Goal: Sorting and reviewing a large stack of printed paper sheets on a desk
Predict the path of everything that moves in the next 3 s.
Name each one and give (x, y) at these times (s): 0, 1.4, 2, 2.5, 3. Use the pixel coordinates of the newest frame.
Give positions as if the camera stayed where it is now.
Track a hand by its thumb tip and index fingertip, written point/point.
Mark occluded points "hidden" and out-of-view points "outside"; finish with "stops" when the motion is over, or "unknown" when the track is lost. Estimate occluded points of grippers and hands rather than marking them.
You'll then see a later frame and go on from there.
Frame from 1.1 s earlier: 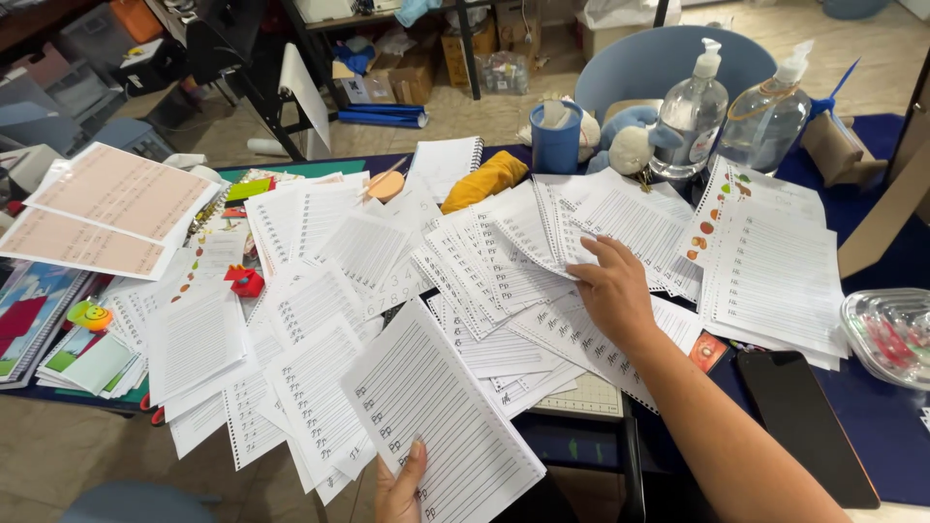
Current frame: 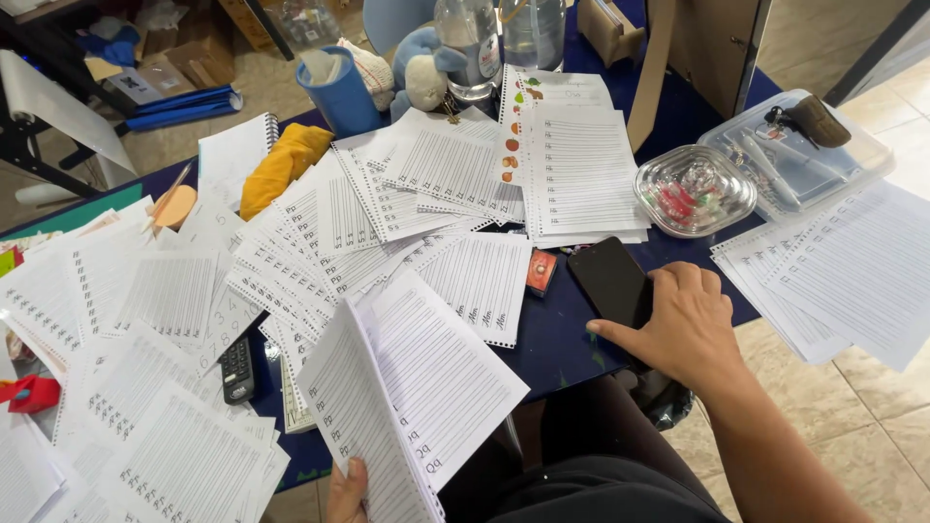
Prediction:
stack of Pp handwriting worksheets: (356, 414) hidden (388, 425) (401, 408) (408, 414)
Qq handwriting worksheet: (448, 366) (447, 359) (495, 368) (510, 343) (520, 331)
right hand: (592, 329)/(654, 282) (528, 423)/(529, 326) (554, 367)/(547, 324) (562, 370)/(555, 323) (560, 365)/(560, 314)

